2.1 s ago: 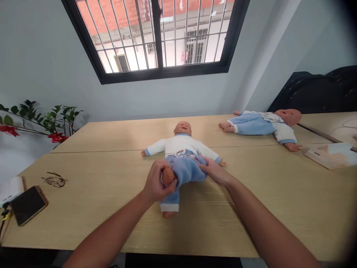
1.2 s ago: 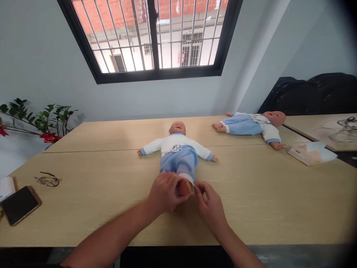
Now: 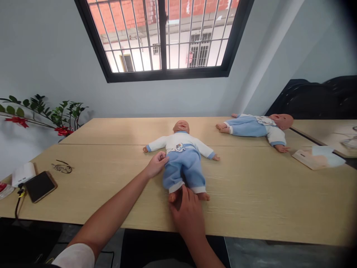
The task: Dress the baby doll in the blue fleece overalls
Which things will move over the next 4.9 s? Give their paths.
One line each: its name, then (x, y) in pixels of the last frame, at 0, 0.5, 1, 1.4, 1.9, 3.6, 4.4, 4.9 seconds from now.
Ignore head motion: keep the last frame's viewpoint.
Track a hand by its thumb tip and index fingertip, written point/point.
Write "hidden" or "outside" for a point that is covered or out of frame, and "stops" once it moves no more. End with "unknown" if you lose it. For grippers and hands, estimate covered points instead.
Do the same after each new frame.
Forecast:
baby doll in white top: (182, 151) (180, 151) (185, 152) (185, 152) (184, 152) (184, 156) (170, 151) (165, 152)
blue fleece overalls: (183, 165) (184, 166) (190, 166) (192, 167) (191, 167) (193, 170) (164, 165) (158, 165)
left hand: (169, 157)/(164, 158) (166, 148)/(165, 148) (173, 165)/(175, 162) (170, 150)/(181, 157) (173, 154)/(171, 149) (183, 176)/(183, 177) (159, 204)/(153, 196) (136, 190)/(135, 180)
right hand: (171, 201)/(181, 186) (195, 196)/(195, 190) (213, 194)/(210, 189) (217, 194)/(212, 190) (217, 195)/(212, 191) (183, 219)/(190, 215) (174, 178)/(171, 175) (174, 165)/(174, 163)

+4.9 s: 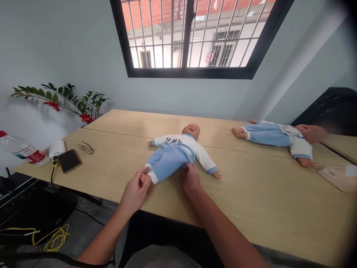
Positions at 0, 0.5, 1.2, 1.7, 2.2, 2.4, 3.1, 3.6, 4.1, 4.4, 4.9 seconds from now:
baby doll in white top: (178, 147) (176, 154) (179, 155) (184, 156) (191, 159) (191, 159) (188, 161) (187, 150) (187, 145) (185, 144) (186, 148)
blue fleece overalls: (170, 159) (167, 164) (175, 164) (184, 170) (194, 174) (192, 174) (192, 175) (190, 166) (189, 160) (188, 162) (186, 165)
left hand: (150, 177)/(149, 168) (131, 162)/(132, 162) (137, 177)/(136, 178) (177, 201)/(180, 197) (179, 160)/(177, 160) (176, 155)/(173, 158) (174, 159)/(172, 158) (177, 150)/(178, 148) (183, 147)/(181, 150) (176, 146)/(175, 145) (175, 143)/(176, 146)
right hand: (185, 161)/(185, 159) (185, 166)/(185, 164) (198, 165)/(203, 162) (204, 187)/(201, 178) (220, 190)/(217, 177) (201, 174)/(201, 162) (169, 152)/(165, 151) (177, 135)/(177, 125) (183, 130)/(183, 122) (182, 129)/(182, 122) (183, 131)/(182, 126)

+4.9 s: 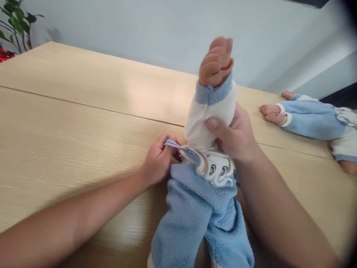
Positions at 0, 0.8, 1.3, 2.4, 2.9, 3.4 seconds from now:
baby doll in white top: (208, 165) (213, 175) (212, 175) (219, 180) (221, 180) (225, 177)
blue fleece overalls: (202, 206) (209, 215) (207, 214) (214, 220) (215, 220) (213, 213)
left hand: (177, 139)/(178, 146) (181, 169)/(181, 177) (184, 173)/(186, 167) (198, 165)/(224, 167) (197, 168)/(214, 160) (181, 156)/(183, 155)
right hand: (206, 119)/(201, 99) (199, 121)/(208, 92) (205, 118)/(218, 80) (204, 117)/(210, 86) (206, 117)/(214, 85) (234, 137)/(228, 94)

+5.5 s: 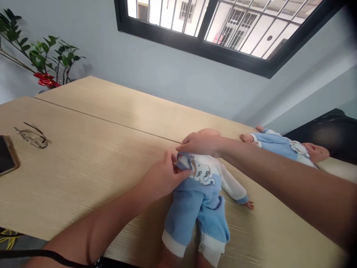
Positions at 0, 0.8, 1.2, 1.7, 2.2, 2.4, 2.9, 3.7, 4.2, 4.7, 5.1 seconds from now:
baby doll in white top: (201, 176) (200, 174) (200, 173) (197, 178) (198, 179) (197, 176) (196, 174) (196, 170) (195, 168) (195, 165) (199, 166)
blue fleece overalls: (197, 199) (196, 198) (196, 197) (193, 194) (193, 194) (192, 192) (189, 192) (191, 188) (190, 186) (190, 184) (193, 184)
left hand: (191, 170)/(177, 164) (181, 162)/(169, 166) (182, 169)/(172, 169) (185, 166)/(182, 151) (174, 166)/(171, 163) (174, 167)/(167, 162) (168, 157)/(169, 155) (175, 149)/(175, 150) (179, 154)/(171, 147) (174, 152)/(175, 150) (171, 152)/(173, 149)
right hand: (178, 149)/(184, 154) (181, 146)/(188, 145) (182, 149)/(182, 147) (181, 159)/(175, 151) (185, 160)/(173, 157) (187, 157)/(174, 153) (178, 163)/(178, 160) (189, 156)/(181, 155) (185, 150)/(175, 147) (174, 145)/(163, 140) (183, 140)/(175, 128)

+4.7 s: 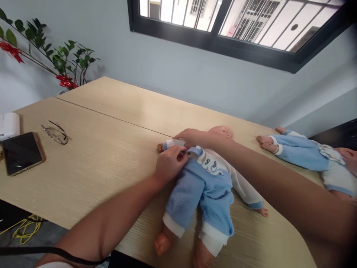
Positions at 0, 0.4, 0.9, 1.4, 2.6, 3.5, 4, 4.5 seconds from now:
baby doll in white top: (208, 168) (212, 170) (216, 172) (213, 174) (209, 169) (214, 164) (211, 162) (208, 163)
left hand: (186, 154)/(187, 152) (182, 153)/(185, 150) (185, 158)/(188, 157) (183, 155)/(186, 154) (185, 147)/(181, 151) (188, 158)/(189, 153) (177, 146)/(176, 142) (173, 144)/(172, 141)
right hand: (185, 146)/(174, 141) (195, 141)/(188, 129) (216, 152)/(200, 146) (210, 155)/(195, 152) (188, 144)/(196, 148) unknown

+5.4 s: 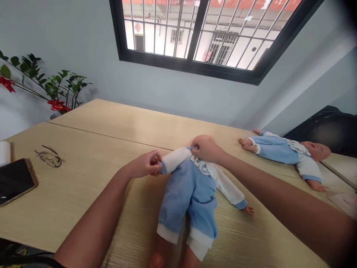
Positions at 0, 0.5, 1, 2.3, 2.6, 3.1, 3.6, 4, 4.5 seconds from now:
left hand: (164, 166)/(161, 163) (186, 149)/(189, 150) (184, 150)/(183, 150) (182, 156)/(175, 156) (183, 160)/(176, 159) (179, 155)/(172, 156) (180, 151)/(171, 154) (179, 152)/(170, 155) (177, 147)/(178, 150)
right hand: (194, 151)/(193, 151) (190, 148)/(193, 151) (189, 147)/(187, 149) (178, 145)/(181, 147) (180, 150)/(178, 146) (186, 148)/(190, 147) (176, 159)/(181, 164) (176, 160)/(181, 162) (210, 164)/(207, 165)

